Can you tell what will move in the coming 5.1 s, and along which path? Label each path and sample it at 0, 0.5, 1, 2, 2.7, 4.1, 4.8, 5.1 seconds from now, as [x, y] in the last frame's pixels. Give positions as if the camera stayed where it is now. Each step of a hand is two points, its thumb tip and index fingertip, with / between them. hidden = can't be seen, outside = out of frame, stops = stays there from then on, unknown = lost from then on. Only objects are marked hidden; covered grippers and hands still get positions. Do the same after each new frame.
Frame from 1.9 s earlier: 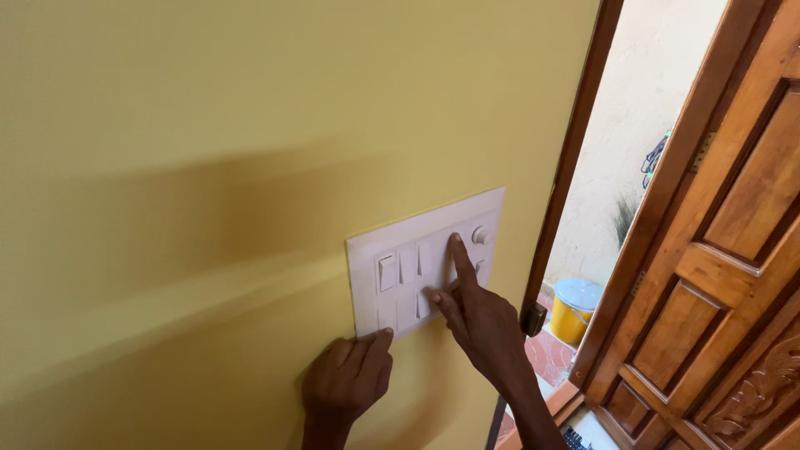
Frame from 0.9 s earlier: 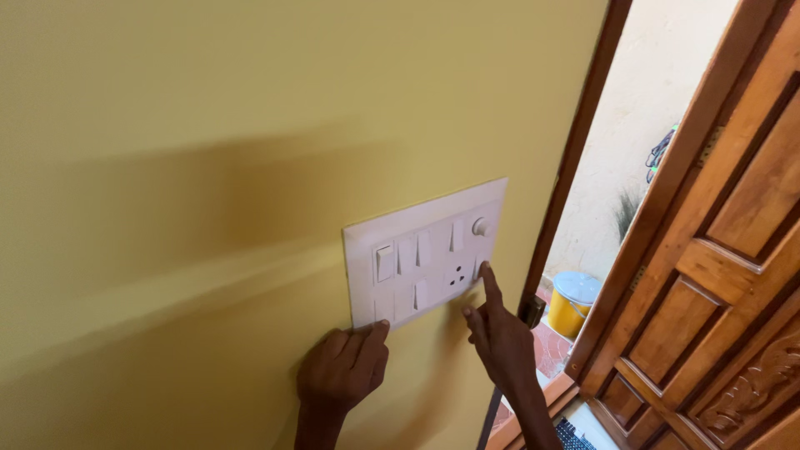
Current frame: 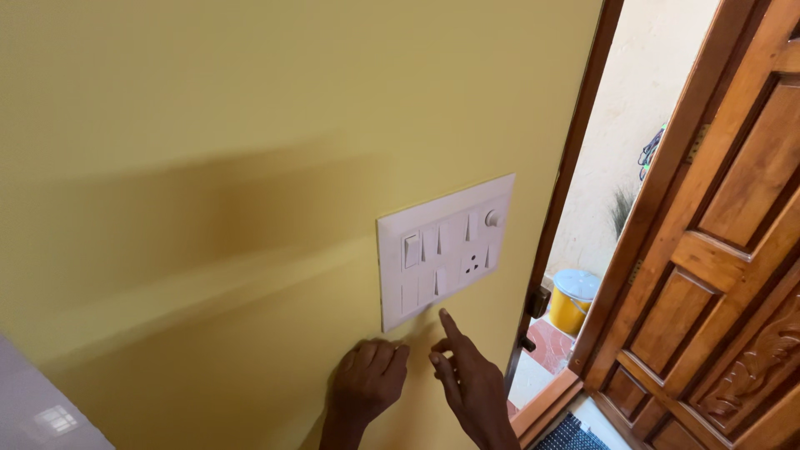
left hand: [397, 351]/[398, 343] [398, 356]/[398, 346] [397, 364]/[399, 358] [421, 416]/[428, 411] [424, 443]/[426, 418] outside unknown
right hand: [432, 356]/[444, 313] [408, 343]/[415, 290] [419, 347]/[428, 297] [481, 425]/[499, 382] [476, 430]/[500, 392] unknown

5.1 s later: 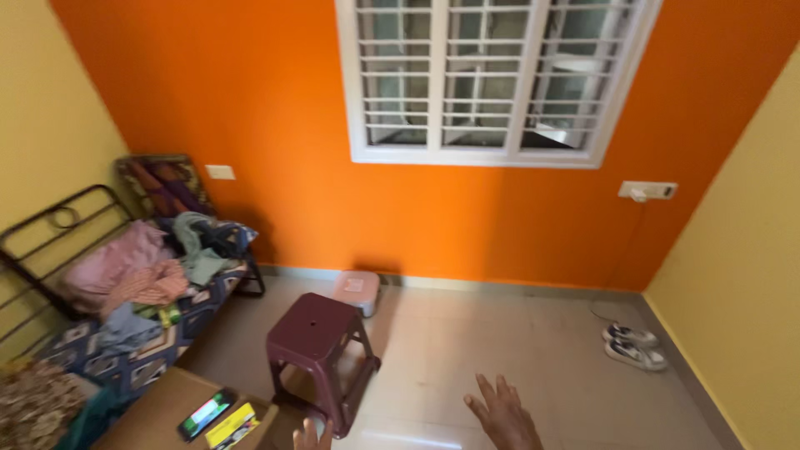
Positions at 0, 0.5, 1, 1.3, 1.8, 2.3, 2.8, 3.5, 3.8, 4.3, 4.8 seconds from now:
white-framed glass window shutter: [385, 75] [385, 75] [385, 75] [385, 75] [385, 75] [385, 75] [385, 75] [385, 75] [385, 75] [398, 5] [400, 8]
left hand: outside/[321, 412] [394, 375]/[376, 345] [397, 279]/[380, 259] [390, 263]/[373, 246] [404, 237]/[391, 223] [405, 204]/[395, 190] [388, 107]/[386, 93] [396, 54]/[395, 57] [394, 55]/[392, 52] stops
right hand: [466, 403]/[479, 379] [491, 330]/[504, 318] [477, 256]/[487, 249] [456, 242]/[464, 237] [459, 209]/[467, 207] [446, 193]/[452, 187] [405, 113]/[407, 108] [409, 58]/[410, 57] stops

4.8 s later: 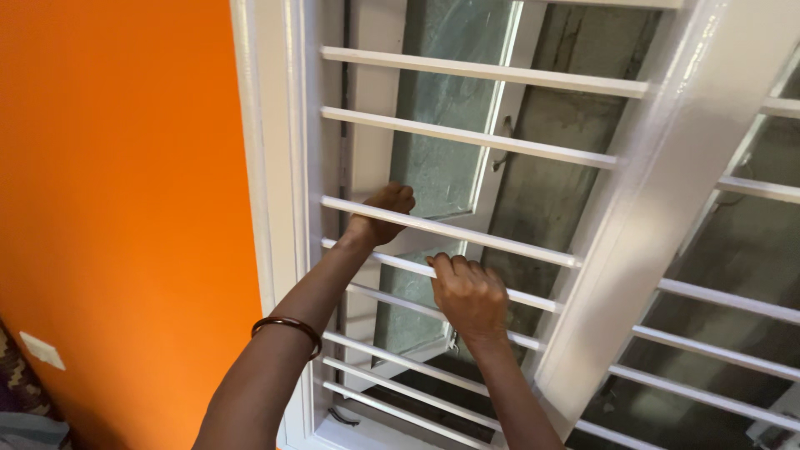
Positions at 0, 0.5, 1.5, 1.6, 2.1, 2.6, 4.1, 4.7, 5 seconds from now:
white-framed glass window shutter: [446, 108] [461, 108] [474, 111] [473, 112] [458, 93] [457, 74] [458, 84] [469, 81] [469, 72]
left hand: [397, 217]/[392, 214] [422, 224]/[411, 221] [561, 205]/[552, 189] [561, 204]/[551, 195] [534, 207]/[539, 176] [557, 200]/[536, 161] [566, 222]/[543, 207] [578, 227]/[555, 207] [581, 228]/[557, 191]
right hand: [433, 261]/[445, 268] [429, 246]/[445, 217] [519, 161]/[524, 158] [521, 145]/[528, 141] outside outside [529, 183]/[525, 167] [544, 187]/[534, 170] [544, 199]/[526, 164]

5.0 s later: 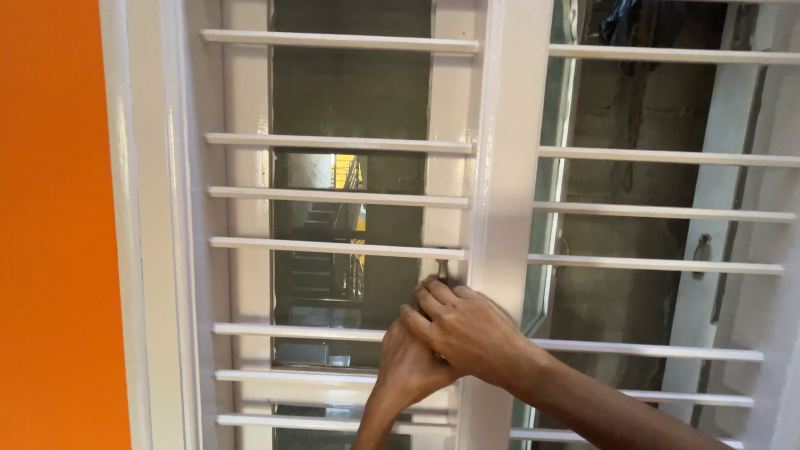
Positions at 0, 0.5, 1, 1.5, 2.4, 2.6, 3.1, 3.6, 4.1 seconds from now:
left hand: [473, 362]/[445, 325] [461, 367]/[446, 326] [493, 326]/[451, 267] [625, 342]/[632, 269] [612, 369]/[606, 336] [603, 367]/[601, 340] [595, 378]/[575, 310] [520, 291]/[507, 276] [520, 291]/[511, 273]
right hand: [435, 339]/[412, 308] [437, 351]/[409, 324] [511, 278]/[483, 253] [674, 277]/[672, 254] [697, 285]/[714, 257] [689, 278]/[712, 261] [694, 280]/[709, 277] [619, 339]/[611, 331] [530, 331]/[514, 307]

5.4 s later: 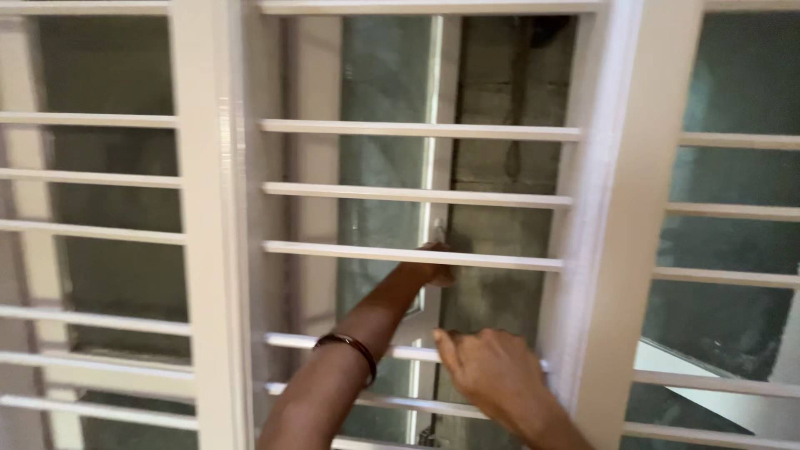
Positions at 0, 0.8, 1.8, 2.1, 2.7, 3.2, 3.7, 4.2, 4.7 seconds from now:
white-framed glass window shutter: [385, 215] [400, 227] [462, 221] [463, 208] [452, 218] [449, 229] [453, 222] [453, 223] [454, 230]
left hand: [451, 272]/[448, 264] [490, 298]/[506, 284] [597, 353]/[574, 322] [637, 414]/[582, 302] [658, 398]/[582, 307] [627, 386]/[566, 308] [632, 419]/[584, 364] [671, 433]/[595, 379] [620, 393]/[580, 368]
right hand: [437, 335]/[463, 365] [454, 349]/[465, 356] [576, 304]/[587, 295] [579, 259]/[586, 256] [553, 269]/[556, 260] [571, 302]/[569, 268] [580, 364]/[556, 329] [585, 345]/[565, 333] [555, 331]/[547, 328]

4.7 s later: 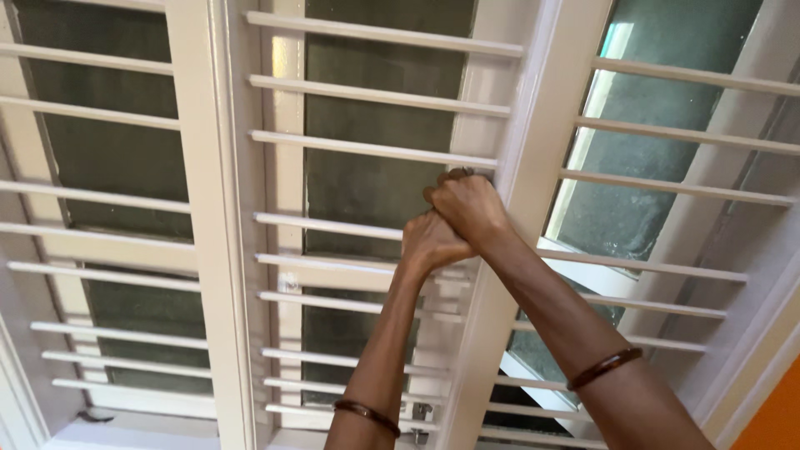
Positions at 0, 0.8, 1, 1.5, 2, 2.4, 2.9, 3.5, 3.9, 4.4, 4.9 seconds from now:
white-framed glass window shutter: [379, 122] [378, 120] [367, 169] [344, 248] [350, 249] [351, 245] [354, 228] [356, 226] [352, 221] [352, 234] [350, 235]
left hand: [481, 243]/[463, 231] [484, 245]/[455, 236] [480, 254]/[451, 243] [436, 302]/[419, 274] outside/[408, 449] [420, 442]/[408, 432] [421, 438]/[411, 431] [417, 449]/[414, 442] [420, 447]/[416, 438] outside/[416, 441] outside/[413, 444]
right hand: [445, 203]/[440, 201] [447, 204]/[444, 203] [450, 212]/[446, 207] [452, 221]/[441, 214] [452, 211]/[439, 208] [453, 214]/[443, 212] [450, 220]/[446, 220] [454, 218]/[449, 220] [451, 213]/[444, 214] [445, 213]/[438, 210] [436, 209]/[433, 207]

